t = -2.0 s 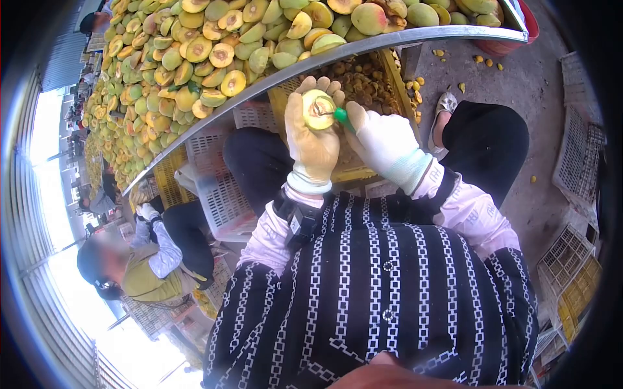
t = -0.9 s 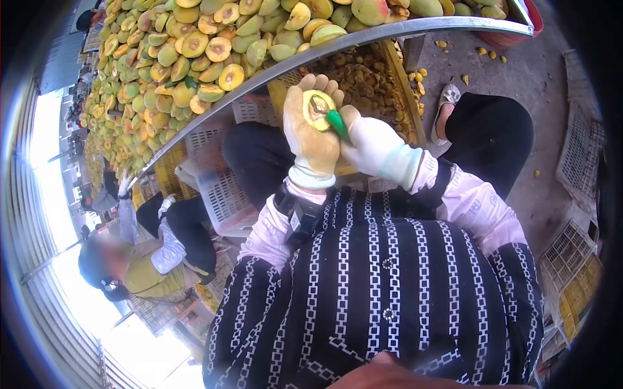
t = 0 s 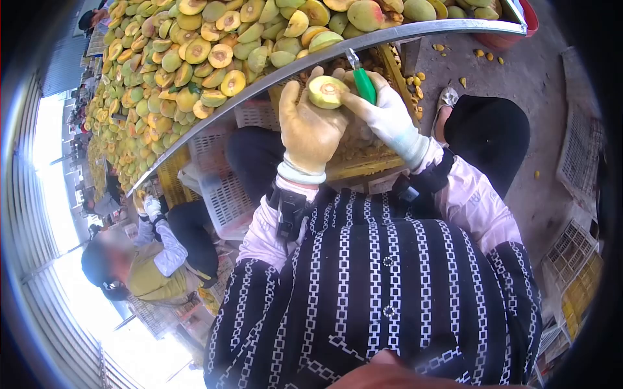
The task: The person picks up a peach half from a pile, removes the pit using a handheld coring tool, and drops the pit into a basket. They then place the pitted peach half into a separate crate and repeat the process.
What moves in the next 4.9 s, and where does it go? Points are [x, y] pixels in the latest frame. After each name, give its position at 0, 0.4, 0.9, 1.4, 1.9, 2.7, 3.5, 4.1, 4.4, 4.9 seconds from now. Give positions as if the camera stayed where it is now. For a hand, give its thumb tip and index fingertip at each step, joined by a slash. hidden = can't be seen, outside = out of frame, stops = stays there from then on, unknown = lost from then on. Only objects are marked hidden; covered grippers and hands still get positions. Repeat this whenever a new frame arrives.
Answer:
green-handled coring tool: [363, 83] [341, 109] [331, 118] [320, 118] [327, 126] [334, 133] [336, 128] [344, 135] [344, 132] [341, 126]
greenish-yellow peach half: [328, 92] [295, 103] [296, 114] [309, 120] [303, 114] [316, 114] [315, 110] [329, 115] [330, 111] [313, 113]
peach pit: [329, 89] [294, 101] [296, 112] [309, 116] [304, 112] [316, 113] [314, 108] [326, 116] [326, 113] [320, 116]
left hand: [295, 83]/[320, 70] [260, 97]/[292, 79] [264, 101]/[297, 86] [280, 102]/[315, 93] [272, 96]/[300, 91] [295, 96]/[317, 92] [292, 87]/[318, 81] [308, 95]/[326, 93] [307, 91]/[328, 90] [285, 102]/[303, 94]
right hand: [343, 95]/[348, 75] [338, 127]/[337, 93] [337, 133]/[322, 103] [338, 138]/[320, 111] [326, 143]/[315, 109] [330, 158]/[328, 146] [328, 145]/[340, 154] [338, 157]/[344, 160] [336, 153]/[345, 158] [337, 132]/[342, 141]

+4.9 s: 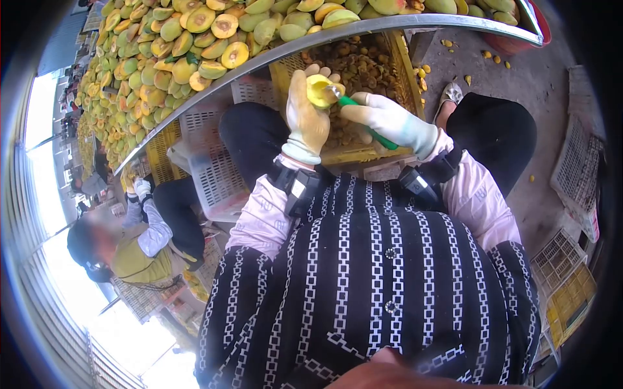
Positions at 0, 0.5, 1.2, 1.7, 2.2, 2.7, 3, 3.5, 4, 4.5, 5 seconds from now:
green-handled coring tool: [351, 106] [371, 75] [371, 90] [334, 135] [307, 146] [369, 104] [411, 81] [377, 84] [230, 86] [219, 106] [221, 97]
greenish-yellow peach half: [321, 91] [314, 99] [339, 110] [257, 148] [224, 187] hidden hidden hidden hidden hidden hidden
orange-yellow peach half: [225, 26] [225, 26] [225, 26] [225, 26] [225, 26] [225, 26] [225, 26] [232, 28] [197, 70] [209, 88] [200, 92]
left hand: [293, 77]/[311, 70] [298, 89]/[314, 78] [345, 123]/[334, 84] [250, 153]/[253, 114] [219, 191]/[216, 162] [202, 91]/[189, 76] [230, 33]/[210, 17] [246, 36]/[230, 24] [182, 80]/[195, 52] [168, 86]/[187, 59] [160, 100]/[186, 61]
right hand: [347, 112]/[350, 123] [359, 84]/[368, 72] [359, 113]/[353, 100] [322, 158]/[322, 126] [303, 165]/[303, 129] [368, 125]/[364, 89] [407, 102]/[408, 63] [370, 101]/[369, 60] [246, 105]/[210, 62] [247, 121]/[198, 93] [256, 116]/[209, 84]

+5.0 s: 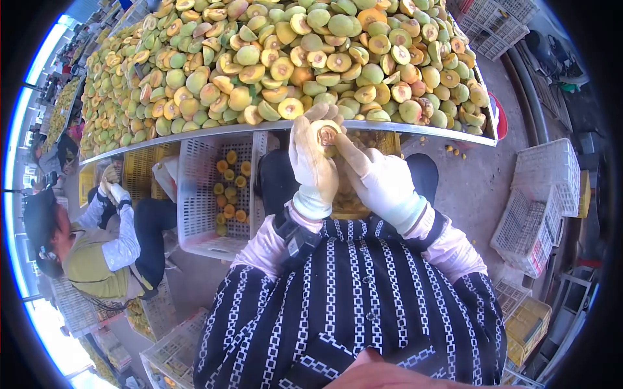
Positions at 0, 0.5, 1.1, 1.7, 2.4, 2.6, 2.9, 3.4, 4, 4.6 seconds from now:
green-handled coring tool: [338, 148] [327, 149] [317, 145] [321, 151] [334, 163] [336, 163] [340, 163] [368, 175] [369, 166] [384, 160]
orange-yellow peach half: [325, 137] [305, 127] [310, 134] [301, 135] [314, 142] [320, 143] [321, 143] [329, 144] [323, 154] [343, 159]
peach pit: [327, 136] [307, 125] [309, 133] [303, 134] [314, 145] [318, 146] [320, 146] [349, 159] [353, 154] hidden
left hand: [295, 123]/[319, 108] [269, 117]/[292, 99] [276, 125]/[300, 107] [276, 112]/[303, 108] [293, 118]/[320, 124] [301, 118]/[326, 125] [304, 118]/[325, 126] [310, 125]/[330, 126] [306, 139]/[330, 139] [324, 143]/[351, 144]
right hand: [353, 169]/[341, 137] [329, 161]/[321, 123] [333, 169]/[320, 134] [321, 172]/[314, 143] [329, 183]/[332, 181] [331, 182]/[335, 181] [337, 177]/[349, 186] [364, 187]/[365, 193] [368, 170]/[365, 178] [378, 167]/[383, 148]

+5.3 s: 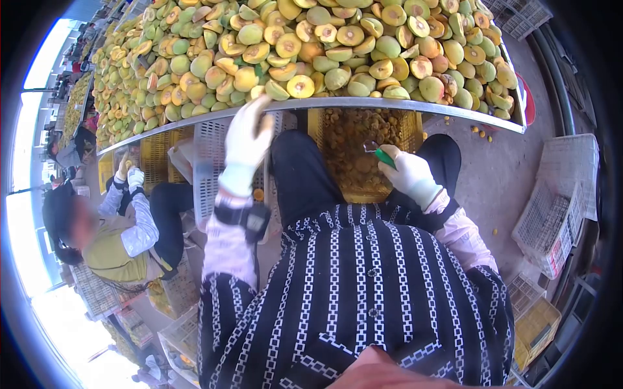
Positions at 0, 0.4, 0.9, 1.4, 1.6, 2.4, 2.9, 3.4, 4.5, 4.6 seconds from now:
green-handled coring tool: [384, 157] [413, 165] [425, 168] [398, 139] [375, 141] [352, 145] [385, 127] [375, 132] [363, 152] [364, 151]
yellow peach half: [301, 87] [307, 88] [317, 91] [332, 96] [343, 116] [330, 111] [326, 117] [347, 117] [344, 132] [346, 131]
peach pit: hidden hidden hidden [333, 97] [346, 118] [333, 113] [326, 118] [353, 115] [347, 133] [349, 131]
left hand: [270, 120]/[263, 98] [308, 84]/[321, 72] [303, 82]/[308, 66] [303, 81]/[337, 70] [306, 97]/[345, 87] [300, 106]/[321, 85] [291, 97]/[320, 80] [313, 96]/[343, 81] [315, 102]/[350, 104] [335, 104]/[354, 100]
right hand: [381, 165]/[385, 150] [410, 172]/[415, 155] [421, 175]/[427, 158] [401, 154]/[399, 123] [385, 157]/[375, 125] [352, 163]/[345, 118] [376, 145]/[382, 102] [383, 146]/[381, 109] [360, 167]/[368, 152] [360, 162]/[370, 148]

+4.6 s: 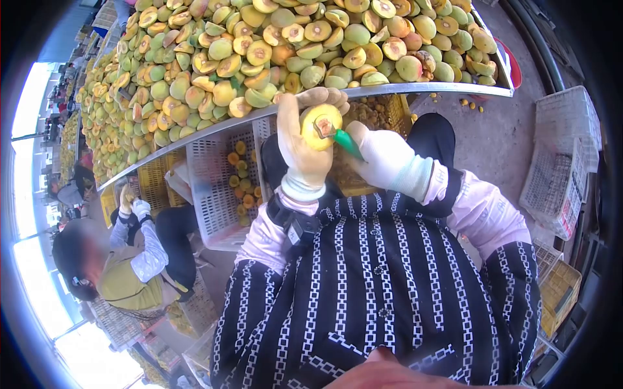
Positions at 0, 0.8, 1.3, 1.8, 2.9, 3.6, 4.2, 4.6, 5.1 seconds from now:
green-handled coring tool: [347, 143] [353, 140] [358, 147] [361, 155] [364, 144] [360, 141] [367, 144] [381, 133] [380, 120]
yellow peach half: [322, 126] [336, 122] [341, 132] [343, 138] [346, 127] [342, 123] [349, 128] [338, 127] [338, 134]
peach pit: [324, 126] [336, 127] [341, 136] [343, 142] [342, 127] [339, 123] [345, 128] [359, 117] hidden
left hand: [304, 102]/[324, 94] [340, 102]/[345, 101] [326, 99]/[347, 104] [325, 105]/[352, 114] [330, 102]/[347, 105] [323, 107]/[339, 99] [328, 109]/[348, 108] [320, 109]/[338, 112] [310, 116]/[337, 114]
right hand: [345, 155]/[352, 140] [357, 158]/[359, 139] [364, 161]/[366, 144] [365, 181]/[364, 173] [359, 171]/[371, 180] [352, 157]/[373, 169] [362, 161]/[375, 173] [371, 138]/[374, 149] [373, 131]/[381, 114]

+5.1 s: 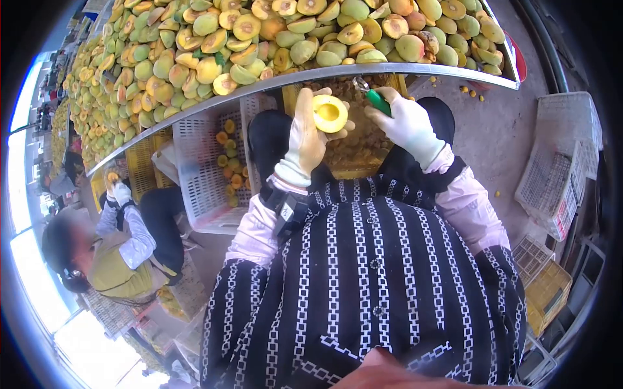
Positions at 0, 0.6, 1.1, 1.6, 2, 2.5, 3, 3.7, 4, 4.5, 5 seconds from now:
green-handled coring tool: [376, 100] [370, 105] [376, 110] [362, 121] [407, 127] [392, 110] [354, 110] [375, 107] [373, 113] [360, 127] [336, 119]
yellow peach half: [329, 114] [347, 120] [319, 131] hidden hidden hidden hidden hidden hidden hidden hidden
yellow peach half: [246, 27] [246, 27] [246, 27] [246, 27] [262, 35] [295, 55] [337, 104] [318, 96] [319, 110] [318, 110] [326, 118]
left hand: [298, 93]/[328, 92] [362, 132]/[339, 94] [308, 119]/[326, 113] [223, 70]/[209, 58] [258, 40]/[252, 20] [266, 46]/[296, 34] [295, 73]/[345, 78] [282, 79]/[321, 65] [290, 91]/[326, 86] [287, 93]/[332, 88] [294, 94]/[343, 98]
right hand: [368, 112]/[378, 94] [359, 115]/[353, 108] [372, 120]/[374, 101] [357, 130]/[359, 111] [400, 134]/[406, 109] [391, 125]/[390, 90] [384, 136]/[365, 107] [375, 119]/[366, 87] [372, 126]/[365, 97] [364, 140]/[351, 110] [360, 146]/[338, 113]

